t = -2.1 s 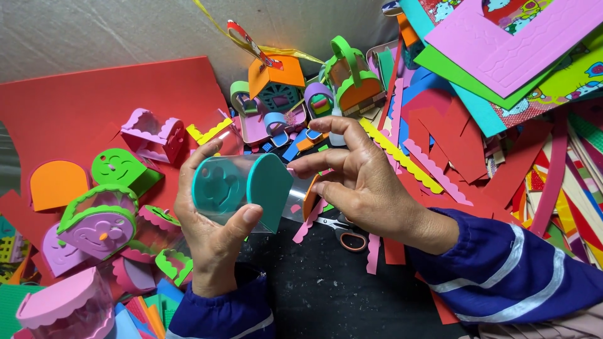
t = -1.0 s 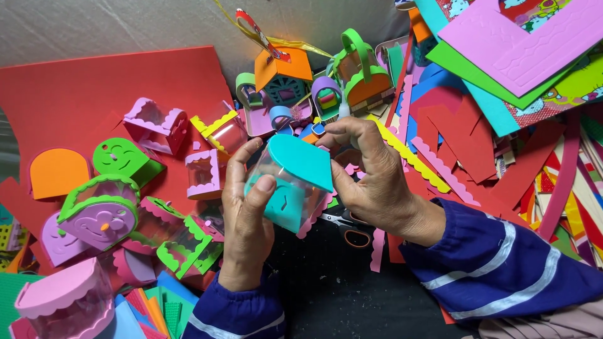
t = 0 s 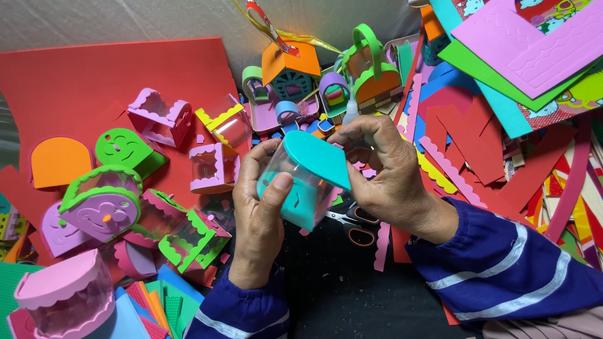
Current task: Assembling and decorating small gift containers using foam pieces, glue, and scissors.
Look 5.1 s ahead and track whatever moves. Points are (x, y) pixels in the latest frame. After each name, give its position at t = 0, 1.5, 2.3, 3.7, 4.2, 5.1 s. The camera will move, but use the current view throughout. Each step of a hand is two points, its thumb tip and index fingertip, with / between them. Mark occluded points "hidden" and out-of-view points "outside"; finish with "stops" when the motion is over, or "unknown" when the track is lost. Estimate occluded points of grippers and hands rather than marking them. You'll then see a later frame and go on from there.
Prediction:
clear container with teal foam ends: (302, 179) (301, 177) (303, 177) (328, 164) (324, 172) (323, 180)
left hand: (285, 177)/(279, 143) (261, 158)/(308, 150) (301, 177)/(278, 142) (342, 218)/(294, 144) (332, 204)/(282, 146) (312, 198)/(305, 141)
right hand: (342, 157)/(339, 135) (346, 192)/(320, 114) (345, 178)/(322, 130) (344, 135)/(320, 126) (345, 134)/(325, 133) (345, 139)/(327, 131)

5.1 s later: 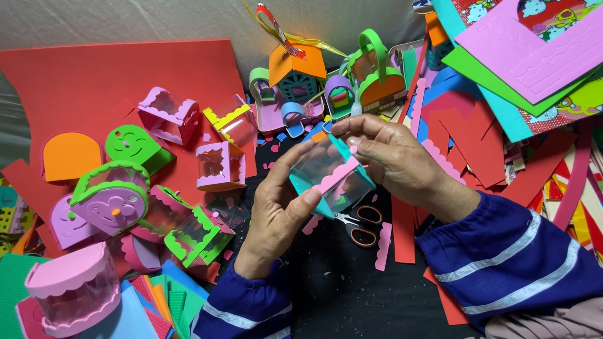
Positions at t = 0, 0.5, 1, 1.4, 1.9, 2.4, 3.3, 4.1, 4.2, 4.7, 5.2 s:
clear container with teal foam ends: (330, 177) (246, 151) (259, 155) (258, 155) (283, 165) (283, 165) (237, 150) (256, 160) (252, 168) (230, 183) (257, 182)
small scissors with black and orange handles: (356, 223) (356, 223) (359, 237) (386, 203) (370, 175) (359, 171) (341, 239) stops
clear container with orange foam ends: hidden (315, 192) (315, 192) (315, 192) (315, 192) (315, 192) (315, 192) (315, 192) (315, 192) (298, 187) (288, 149)
left hand: (320, 193)/(314, 139) (247, 182)/(219, 123) (225, 173)/(233, 126) (256, 180)/(227, 127) (310, 203)/(248, 139) (309, 202)/(247, 140) (234, 168)/(211, 132) (244, 186)/(234, 129) (238, 203)/(225, 134) (240, 222)/(204, 145) (270, 201)/(225, 158)
right hand: (351, 139)/(334, 130) (377, 248)/(367, 228) (384, 233)/(362, 212) (399, 210)/(374, 180) (366, 210)/(359, 151) (369, 194)/(361, 147) (354, 244)/(346, 231) (342, 176)/(336, 166) (347, 171)/(338, 162) (311, 194)/(312, 159) (296, 143)/(303, 120)

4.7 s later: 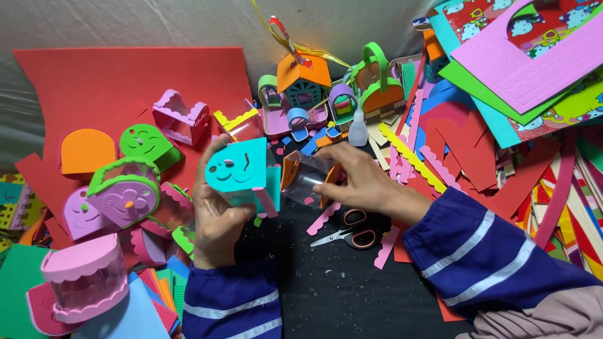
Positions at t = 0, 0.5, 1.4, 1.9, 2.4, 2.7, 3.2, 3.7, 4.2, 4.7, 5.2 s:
clear container with teal foam ends: (243, 176) (267, 177) (303, 201) (298, 200) (288, 225) (302, 222) (302, 217) (306, 216) (309, 208) (306, 205) (298, 201)
clear container with orange foam ends: (309, 179) (298, 146) (280, 159) stops
short pink scalloped foam strip: (386, 247) (386, 247) (386, 247) (380, 259) (340, 171) (330, 198) (321, 204) (325, 210) (333, 207) (339, 222) hidden
left hand: (252, 212)/(220, 140) (278, 196)/(239, 153) (306, 224)/(307, 179) (289, 224)/(299, 177) (301, 242)/(302, 182) (314, 258)/(314, 176) (323, 234)/(305, 166) (323, 241)/(309, 167) (326, 239)/(312, 168) (326, 233)/(310, 166) (314, 213)/(289, 159)
right hand: (317, 191)/(318, 158) (303, 143)/(310, 122) (392, 242)/(391, 243) (390, 254)/(392, 253) (343, 167)/(336, 163) (332, 189)/(319, 196) (329, 195)/(316, 199) (332, 210)/(320, 203) (335, 196)/(327, 162) (333, 196)/(329, 169) (338, 228)/(354, 227)

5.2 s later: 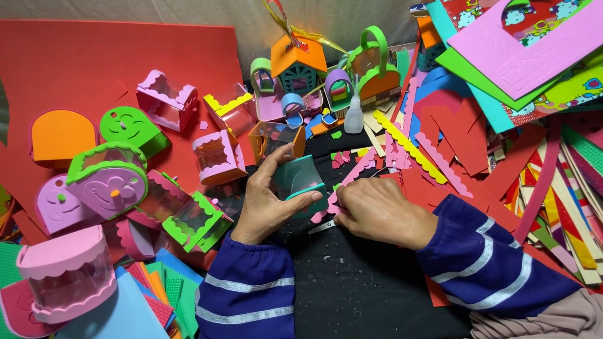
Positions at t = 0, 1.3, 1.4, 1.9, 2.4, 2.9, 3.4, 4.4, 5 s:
clear container with teal foam ends: (301, 186) (314, 222) (315, 218) (317, 202) (319, 206) (317, 204) (317, 202) (315, 203) (312, 203)
short pink scalloped foam strip: hidden (343, 181) (343, 172) (332, 189) (325, 191) (324, 190) (326, 189) (319, 192) (318, 194)
left hand: (317, 197)/(290, 142) (321, 233)/(318, 174) (318, 224)/(312, 169) (322, 204)/(313, 162) (315, 183)/(320, 166) (315, 185)/(318, 165) (313, 183)/(315, 166) (314, 194)/(318, 171) (309, 199)/(315, 174)
right hand: (339, 213)/(354, 211) (351, 183)/(351, 185) (357, 179)/(349, 172) (345, 195)/(338, 188) (339, 196)/(335, 193) (334, 209)/(339, 193) (340, 204)/(343, 194) (373, 142)/(373, 136) (347, 128)/(362, 105)

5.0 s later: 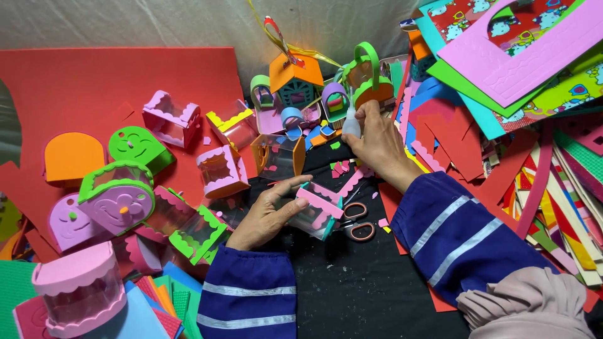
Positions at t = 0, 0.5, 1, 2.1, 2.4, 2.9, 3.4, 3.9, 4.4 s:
small white glue bottle: (351, 123) (350, 163) (350, 158) (341, 161) (341, 162) (338, 163) (337, 164) (336, 165) (333, 170)
left hand: (311, 208)/(316, 183) (304, 200)/(309, 175) (300, 193)/(306, 176) (309, 200)/(311, 185) stops
right hand: (346, 138)/(359, 115) (347, 175)/(350, 155) (356, 159)/(345, 147) (342, 161)/(329, 151) (343, 159)/(329, 150) (340, 160)/(327, 153) (338, 163)/(324, 154) (337, 166)/(323, 156) (333, 169)/(319, 162)

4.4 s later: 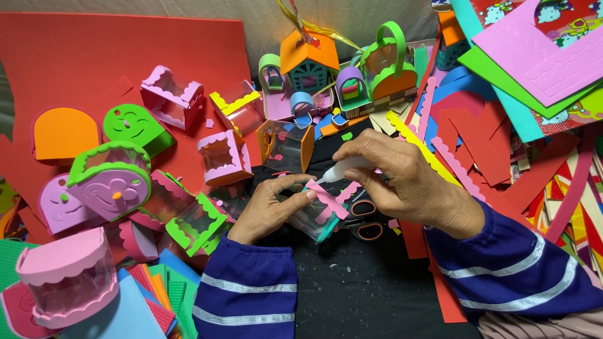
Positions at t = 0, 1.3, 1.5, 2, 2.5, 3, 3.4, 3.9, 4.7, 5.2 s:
clear container with teal foam ends: (316, 215) (310, 208) (308, 207) (305, 203) (305, 202) (305, 202) (305, 202) (304, 201) (306, 202) (308, 204)
short pink scalloped foam strip: (326, 200) (319, 191) (317, 190) (312, 186) (312, 185) (312, 184) (312, 185) (311, 184) (312, 186) (316, 187)
small white glue bottle: (346, 169) (362, 161) (366, 158) (375, 162) (373, 164) (370, 166) (369, 167) (377, 159) (371, 160) (379, 122)
left hand: (320, 198)/(320, 181) (316, 190)/(318, 175) (307, 184)/(310, 171) (298, 183)/(305, 172) (297, 181)/(305, 173) (298, 180)/(305, 173) (297, 181)/(306, 175) (296, 180)/(305, 172) (297, 181)/(306, 172) (307, 184)/(311, 173)
right hand: (346, 168)/(331, 158) (358, 157)/(345, 148) (362, 155)/(349, 145) (370, 167)/(361, 153) (367, 170)/(358, 155) (365, 168)/(355, 158) (365, 171)/(353, 158) (372, 163)/(367, 149) (366, 164)/(359, 152) (374, 128)/(373, 111)

